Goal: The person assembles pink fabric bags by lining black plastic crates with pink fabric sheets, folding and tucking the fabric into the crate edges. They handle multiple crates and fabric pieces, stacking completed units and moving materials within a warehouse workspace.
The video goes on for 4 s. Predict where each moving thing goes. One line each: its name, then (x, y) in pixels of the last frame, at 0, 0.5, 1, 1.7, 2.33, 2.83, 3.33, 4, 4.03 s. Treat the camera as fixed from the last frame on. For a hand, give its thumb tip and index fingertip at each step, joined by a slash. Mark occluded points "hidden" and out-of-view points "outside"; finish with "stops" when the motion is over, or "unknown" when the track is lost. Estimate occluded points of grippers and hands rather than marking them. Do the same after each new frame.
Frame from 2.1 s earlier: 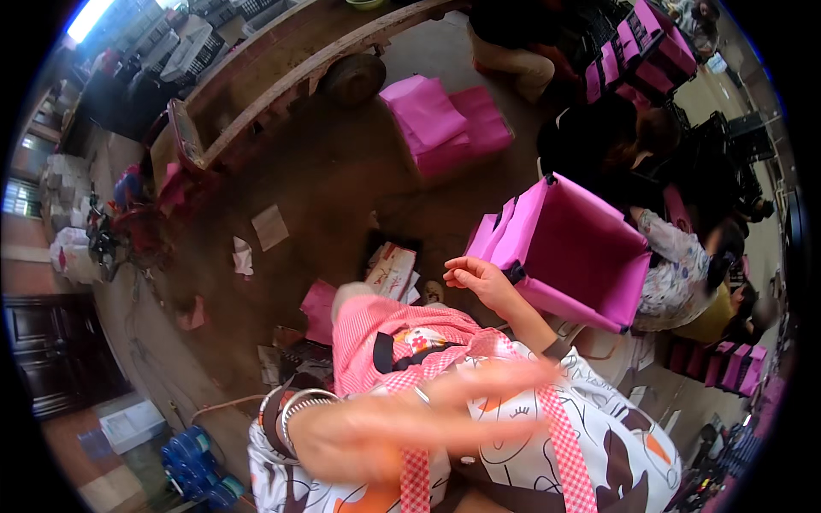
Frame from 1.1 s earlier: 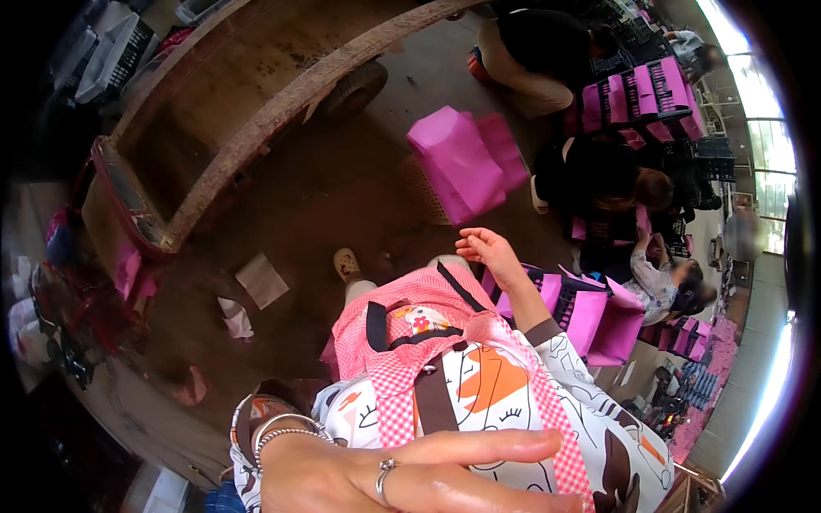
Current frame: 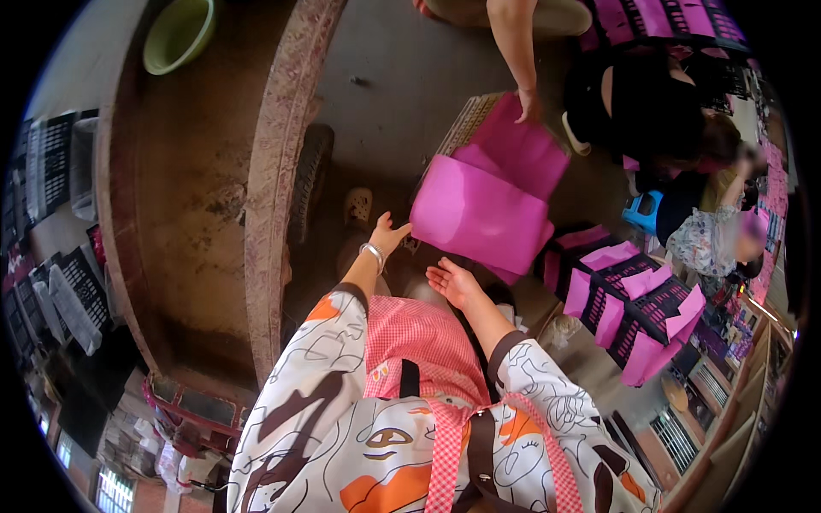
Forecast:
stack of pink fabric sheets: (477, 213) (476, 215) (449, 207) (559, 263) (591, 278) (494, 215) (490, 205) (470, 183) (469, 182)
left hand: (412, 225)/(386, 213) (426, 232)/(408, 223) (451, 215)/(430, 216) (556, 309)/(571, 280) (582, 303)/(577, 293) (487, 217)/(481, 208) (452, 201)/(445, 190) (461, 206)/(458, 192) (461, 206)/(459, 193)
right hand: (443, 258)/(437, 262) (447, 235)/(429, 233) (461, 245)/(452, 241) (523, 289)/(514, 266) (546, 312)/(538, 294) (488, 258)/(484, 250) (467, 251)/(463, 253) (470, 129)/(476, 151) (470, 130)/(477, 152)

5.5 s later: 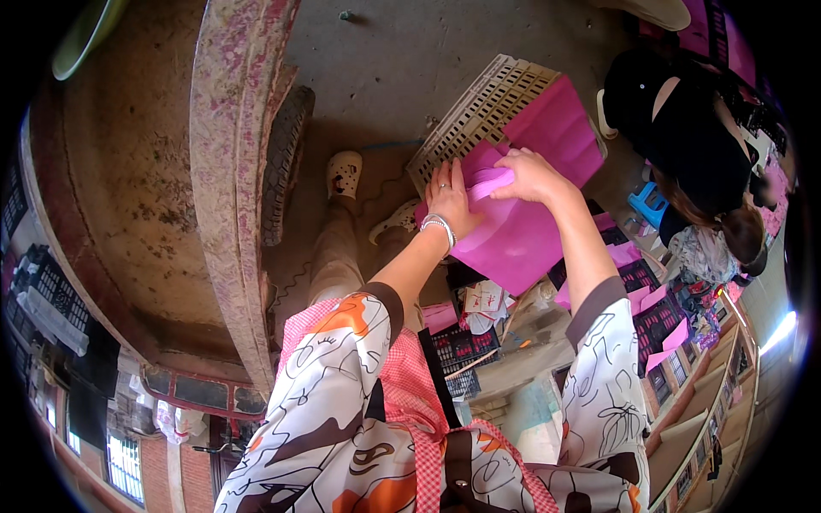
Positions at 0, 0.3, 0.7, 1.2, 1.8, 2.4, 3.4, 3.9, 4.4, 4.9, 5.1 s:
stack of pink fabric sheets: (488, 195) (500, 209) (492, 184) (536, 227) (515, 264) (528, 377) (465, 437) (484, 415) (567, 398) (606, 370) (616, 362)
left hand: (480, 215)/(453, 161) (485, 232)/(486, 181) (482, 224)/(474, 184) (519, 261)/(509, 235) (540, 307)/(533, 281) (538, 404)/(544, 384) (464, 445)/(470, 431) (489, 424)/(493, 411) (565, 405)/(567, 394) (610, 377)/(611, 367) (619, 368)/(620, 359)
right hand: (500, 188)/(503, 166) (523, 224)/(518, 201) (532, 215)/(544, 191) (498, 291)/(465, 252) (495, 281)/(489, 267) (501, 389)/(497, 379) (437, 447)/(446, 444) (465, 426)/(461, 420) (554, 415)/(554, 411) (592, 381)/(592, 377) (603, 373)/(605, 369)

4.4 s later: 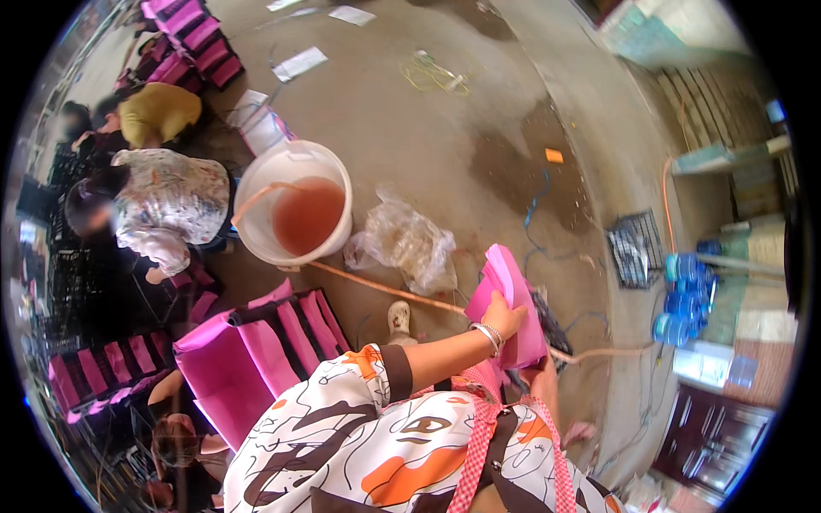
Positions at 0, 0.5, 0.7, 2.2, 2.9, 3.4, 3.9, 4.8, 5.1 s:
stack of pink fabric sheets: (508, 308) (470, 112) (451, 75) outside outside outside outside (149, 7) (130, 24)
left hand: (524, 309)/(502, 300) (475, 100)/(454, 106) (455, 63)/(439, 74) outside outside outside outside (148, 6)/(148, 10) (129, 24)/(131, 28)
right hand: (528, 363)/(535, 340) (512, 129)/(505, 131) (491, 92)/(484, 87) outside outside outside outside outside/(153, 1) (138, 12)/(134, 17)

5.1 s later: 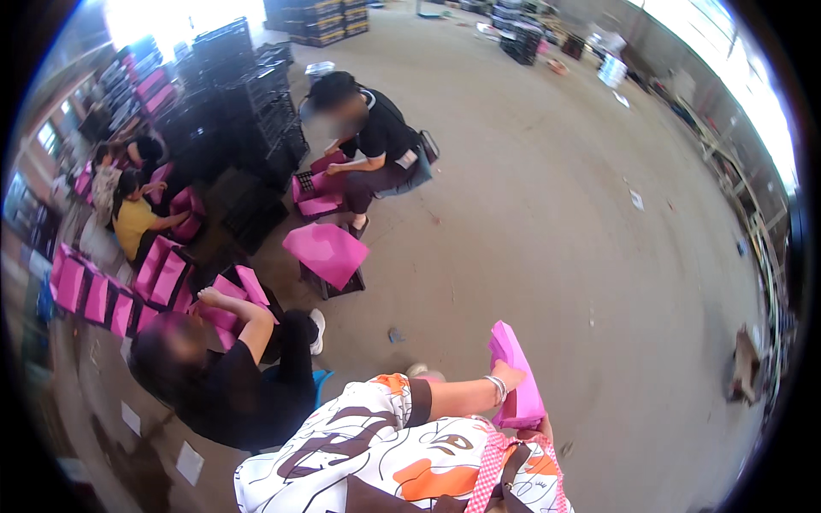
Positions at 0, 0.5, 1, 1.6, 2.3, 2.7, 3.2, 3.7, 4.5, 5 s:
stack of pink fabric sheets: (516, 376) (529, 218) (499, 141) (432, 85) (370, 80) (355, 87) (360, 73) (360, 70) (370, 67) (374, 67)
black plastic crate: hidden (248, 94) (248, 94) (248, 94) (248, 94) (248, 94) (245, 92) (248, 81) (250, 62) (310, 50)
left hand: (526, 372)/(508, 369) (535, 209)/(519, 215) (502, 130)/(491, 138) (434, 73)/(429, 80) (370, 75)/(367, 81) (357, 79)/(356, 85) (362, 64)/(362, 68) (362, 64)/(363, 68) (372, 58)/(373, 63) (375, 60)/(376, 64)
right hand: (523, 434)/(531, 409) (555, 248)/(553, 229) (526, 150)/(521, 142) (455, 84)/(451, 92) (351, 37)/(348, 43) (281, 57)/(282, 67) (255, 85)/(256, 90) (250, 71)/(253, 82) (264, 61)/(264, 63) (311, 43)/(311, 45)

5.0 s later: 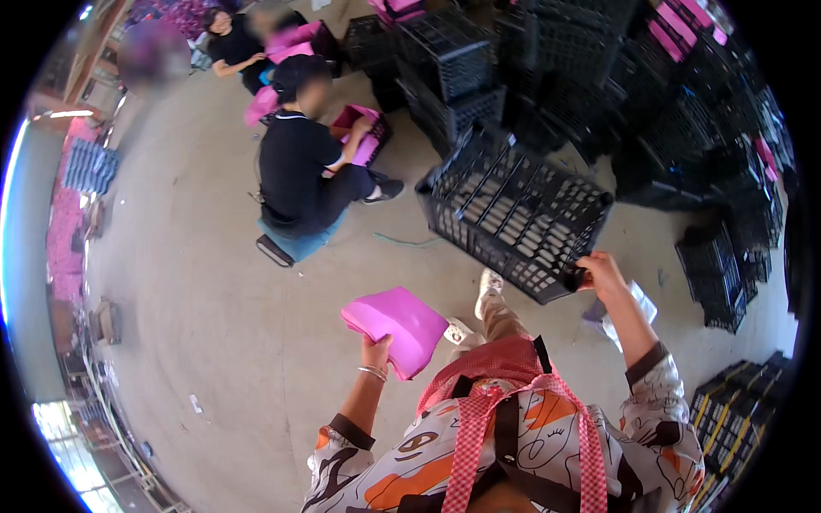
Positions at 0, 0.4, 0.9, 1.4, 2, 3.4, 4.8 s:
stack of pink fabric sheets: (395, 328) (418, 346) (448, 328) (503, 337) (526, 310) (519, 291) (519, 291)
black plastic crate: (513, 213) (488, 306) (508, 301) (507, 288) stops
left hand: (391, 336)/(382, 327) (407, 363)/(399, 353) (440, 354)/(434, 346) (524, 363)/(522, 352) (511, 316)/(507, 311) (586, 279)/(596, 279) (467, 398)/(471, 392)
right hand: (578, 262)/(575, 260) (531, 302)/(529, 305) (551, 275)/(554, 280) (521, 293)/(497, 302) (568, 310)/(560, 309) (626, 292)/(619, 273) (610, 408)/(609, 408)

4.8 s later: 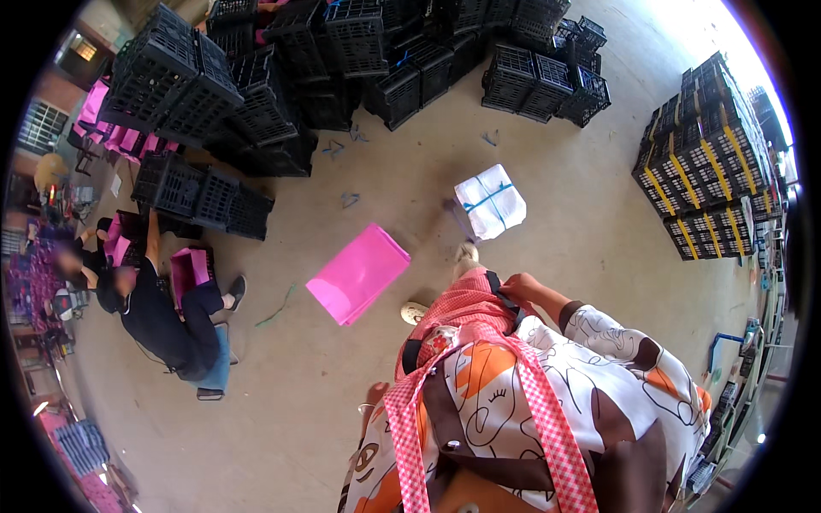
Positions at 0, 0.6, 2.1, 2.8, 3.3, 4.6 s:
black plastic crate: (355, 38) (355, 38) (355, 38) (355, 38) (372, 31) (462, 123)
blue plastic tie strap: hidden outside outside outside hidden (409, 121)
left hand: (389, 380)/(388, 373) (427, 338)/(424, 335) (398, 248)/(399, 251) (421, 151)/(420, 150) (419, 128)/(417, 124) (401, 124)/(396, 124)
right hand: (507, 293)/(513, 292) (538, 268)/(534, 269) (527, 159)/(529, 162) (462, 77)/(461, 68) (383, 29)/(389, 17) (490, 103)/(488, 100)

